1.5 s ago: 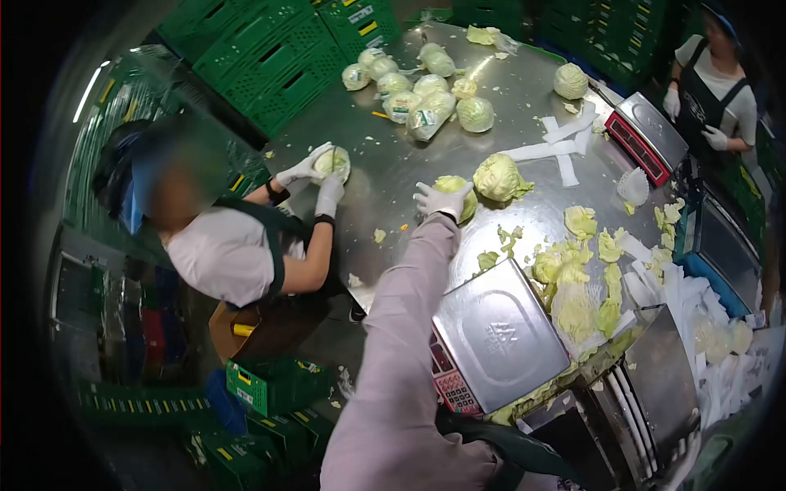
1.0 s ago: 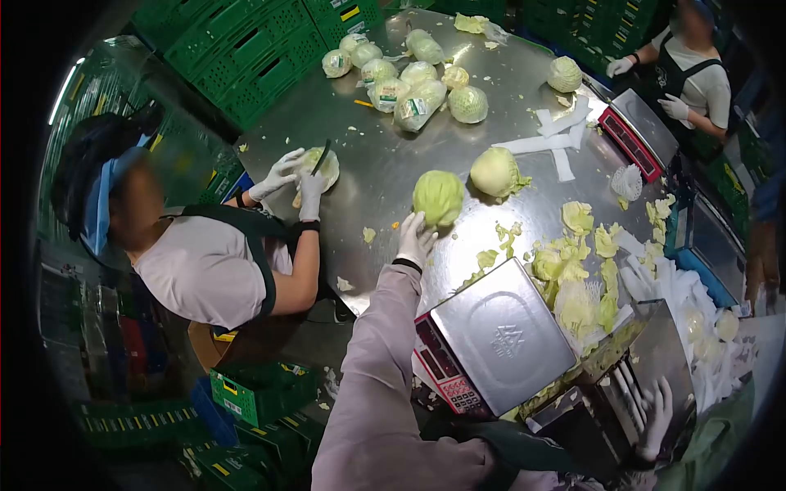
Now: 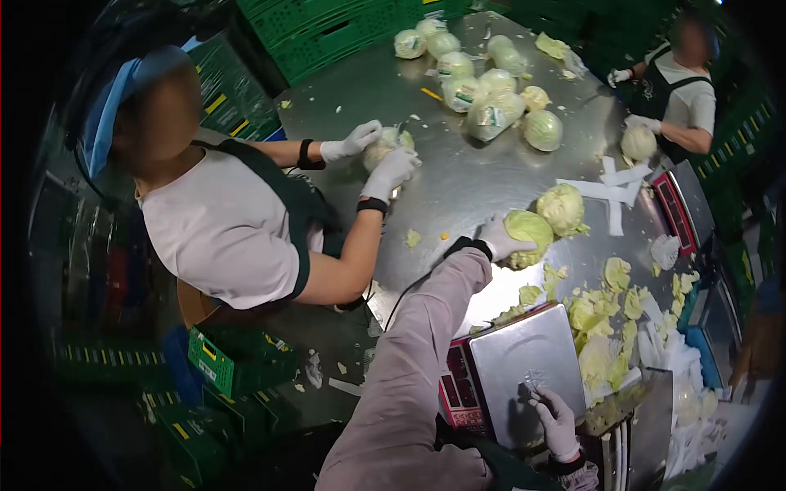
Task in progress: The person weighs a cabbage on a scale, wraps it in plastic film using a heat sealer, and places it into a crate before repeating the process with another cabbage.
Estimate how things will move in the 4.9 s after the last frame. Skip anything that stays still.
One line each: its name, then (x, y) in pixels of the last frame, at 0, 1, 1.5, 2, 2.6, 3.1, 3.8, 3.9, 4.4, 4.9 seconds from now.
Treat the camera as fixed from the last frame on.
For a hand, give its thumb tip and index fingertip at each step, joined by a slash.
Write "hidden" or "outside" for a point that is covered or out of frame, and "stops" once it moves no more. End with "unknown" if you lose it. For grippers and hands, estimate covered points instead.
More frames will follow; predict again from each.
green cabbage: (526, 238) (518, 236) (517, 233) (525, 334) (538, 404) (536, 406) (536, 406) (536, 406) (528, 397) (575, 490)
left hand: (531, 249)/(499, 214) (521, 242)/(503, 216) (502, 220)/(519, 228) (508, 342)/(520, 305) (527, 415)/(519, 376) (428, 374)/(428, 356) (498, 396)/(500, 379) (511, 401)/(509, 380) (529, 403)/(522, 373) (580, 467)/(587, 489)
right hand: (537, 407)/(539, 390) (521, 382)/(523, 375) (522, 382)/(524, 375) (545, 383)/(542, 369) (550, 426)/(562, 406) (571, 449)/(578, 431) (617, 484)/(621, 468) (626, 486)/(629, 472) (598, 484)/(602, 468) outside/(595, 484)

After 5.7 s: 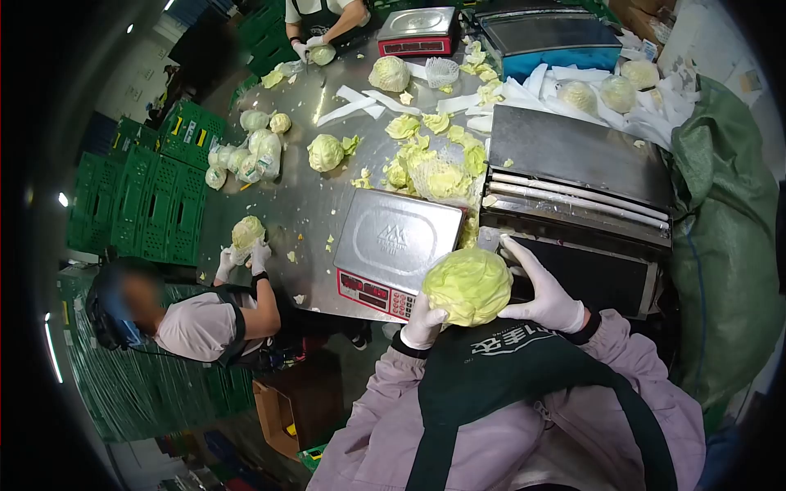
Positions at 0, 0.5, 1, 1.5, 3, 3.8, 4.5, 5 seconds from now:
green cabbage: (468, 287) (519, 280) (593, 195) (612, 157) (612, 163) (612, 163) (615, 161) (640, 189)
clear plastic film sheet: hidden hidden hidden hidden hidden (629, 229) (609, 167) (619, 202)
left hand: (445, 312)/(456, 265) (515, 335)/(482, 241) (584, 231)/(563, 166) (600, 182)/(601, 121) (529, 195)/(546, 183) (575, 233)/(574, 227) (583, 179)/(595, 149) (618, 215)/(615, 219)
right hand: (500, 319)/(507, 239) (538, 329)/(545, 229) (605, 234)/(620, 174) (629, 186)/(632, 143) (654, 216)/(655, 217) (670, 250)/(669, 254) (636, 179)/(624, 154) (654, 226)/(626, 200)

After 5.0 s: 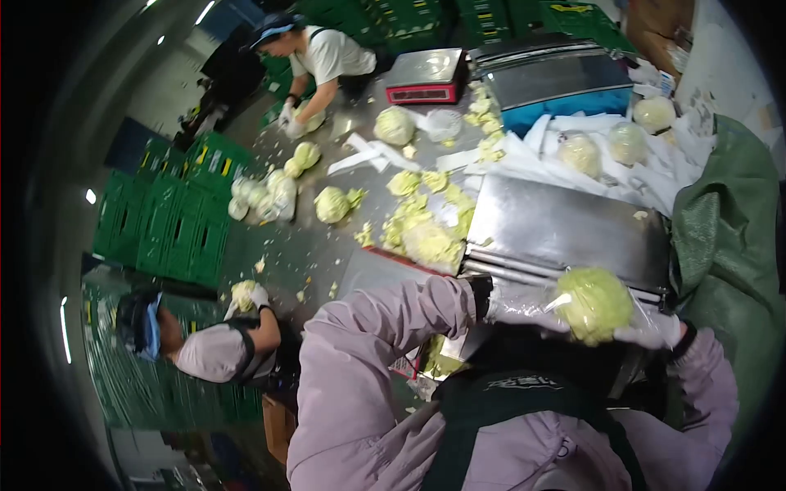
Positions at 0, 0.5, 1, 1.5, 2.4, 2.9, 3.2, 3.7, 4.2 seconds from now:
green cabbage: (593, 304) (525, 377) (519, 385) (510, 428) (617, 449) (614, 430) (612, 434) hidden hidden
clear plastic film sheet: (577, 306) (532, 372) (525, 386) (510, 423) (614, 447) (611, 430) (611, 434) hidden hidden
left hand: (566, 326)/(569, 323) (473, 358)/(491, 376) (454, 357)/(454, 367) (540, 413)/(546, 403) (609, 443)/(597, 431) (582, 423)/(579, 414) (553, 406)/(554, 391) (319, 290)/(317, 279) (339, 207)/(306, 200)
right hand: (611, 335)/(591, 299) (612, 376)/(577, 388) (593, 402)/(587, 406) (500, 400)/(499, 396) (620, 459)/(615, 447) (610, 425)/(617, 438) (610, 416)/(615, 416) (358, 396)/(361, 391) (271, 321)/(281, 291)

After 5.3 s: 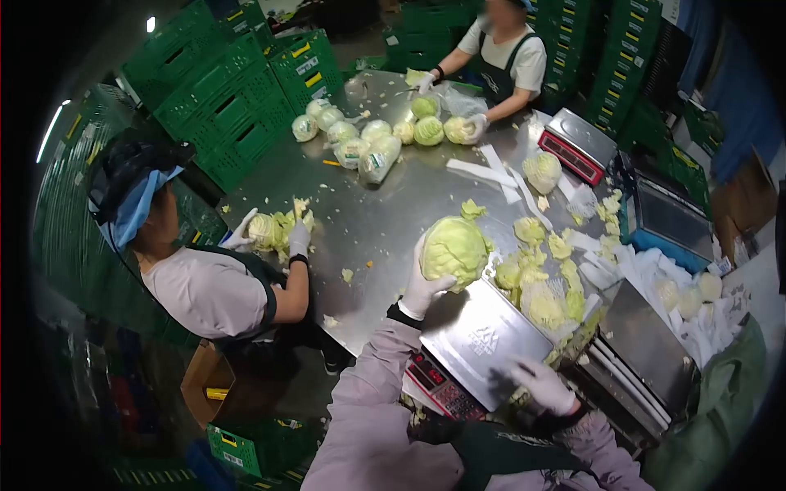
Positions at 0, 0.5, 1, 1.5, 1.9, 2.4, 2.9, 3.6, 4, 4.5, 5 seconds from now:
pale green cabbage: (453, 252) (505, 344) (495, 369) (490, 373) (490, 373) (525, 385) (665, 353) (659, 357) stops
clear plastic film sheet: hidden hidden hidden hidden hidden hidden hidden hidden hidden (643, 395) (729, 351)
left hand: (451, 274)/(439, 233) (507, 383)/(483, 325) (493, 400)/(469, 357) (472, 431)/(443, 394) (477, 425)/(443, 387) (532, 391)/(515, 352) (673, 361)/(666, 334) (471, 329)/(458, 316) (616, 358)/(625, 342) (625, 379)/(626, 378) (717, 318)/(725, 301)
right hand: (512, 371)/(503, 360) (524, 354)/(511, 341) (499, 388)/(520, 359) (521, 413)/(543, 385) (529, 409)/(543, 383) (549, 390)/(540, 375) (674, 365)/(663, 361) (666, 370)/(665, 358) (675, 408)/(676, 398) (659, 418)/(660, 414) (747, 370)/(744, 352)

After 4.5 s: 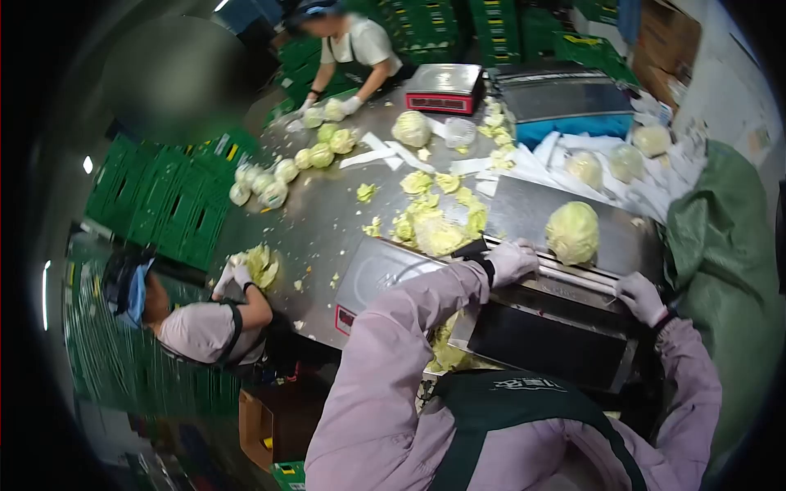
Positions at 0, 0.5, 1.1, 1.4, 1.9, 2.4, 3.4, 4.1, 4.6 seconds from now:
pale green cabbage: (572, 232) (572, 232) (579, 226) (594, 277) (533, 354) (525, 354) (483, 403) (468, 417) (602, 457)
clear plastic film sheet: (575, 279) (587, 173) (576, 225) (586, 282) (531, 354) (531, 357) (488, 399) (472, 416) (601, 457)
left hand: (535, 269)/(537, 268) (467, 149)/(488, 125) (563, 246)/(564, 217) (571, 311)/(578, 301) (503, 362)/(504, 370) (467, 332)/(470, 346) (480, 366)/(488, 355) (477, 398)/(498, 375) (577, 422)/(582, 411)
right hand: (621, 298)/(619, 293) (682, 185)/(663, 167) (589, 246)/(591, 203) (617, 312)/(593, 293) (556, 382)/(546, 379) (598, 386)/(585, 392) (493, 371)/(475, 367) (494, 431)/(490, 391) (608, 467)/(609, 454)

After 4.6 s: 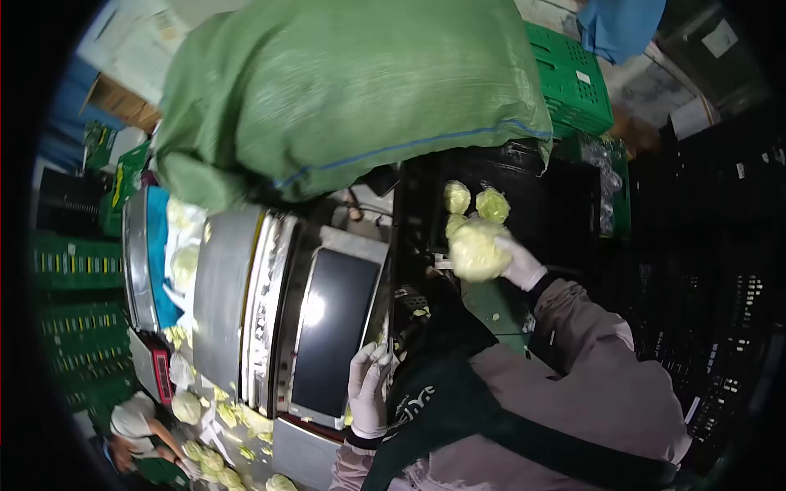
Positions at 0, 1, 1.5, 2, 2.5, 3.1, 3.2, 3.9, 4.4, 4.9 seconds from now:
pale green cabbage: (480, 249) hidden hidden hidden hidden hidden hidden hidden (522, 267) (522, 267)
pale yellow-green cabbage: (280, 484) (280, 484) (280, 484) (237, 446) (222, 488) outside (304, 487) (319, 470) stops
clear plastic film sheet: (480, 249) hidden hidden hidden hidden hidden hidden hidden (522, 267) (522, 267)
left hand: (375, 366)/(372, 345) (374, 342)/(371, 330) outside (227, 436)/(238, 428) (227, 486)/(222, 467) outside/(292, 481) (309, 490)/(303, 477) outside outside (290, 488)/(273, 487)
right hand: (496, 238)/(481, 232) (490, 234)/(490, 232) outside outside (293, 476)/(283, 465) outside/(278, 475) (322, 488)/(286, 470) (321, 451)/(288, 437) (351, 439)/(342, 425) (362, 424)/(356, 412)

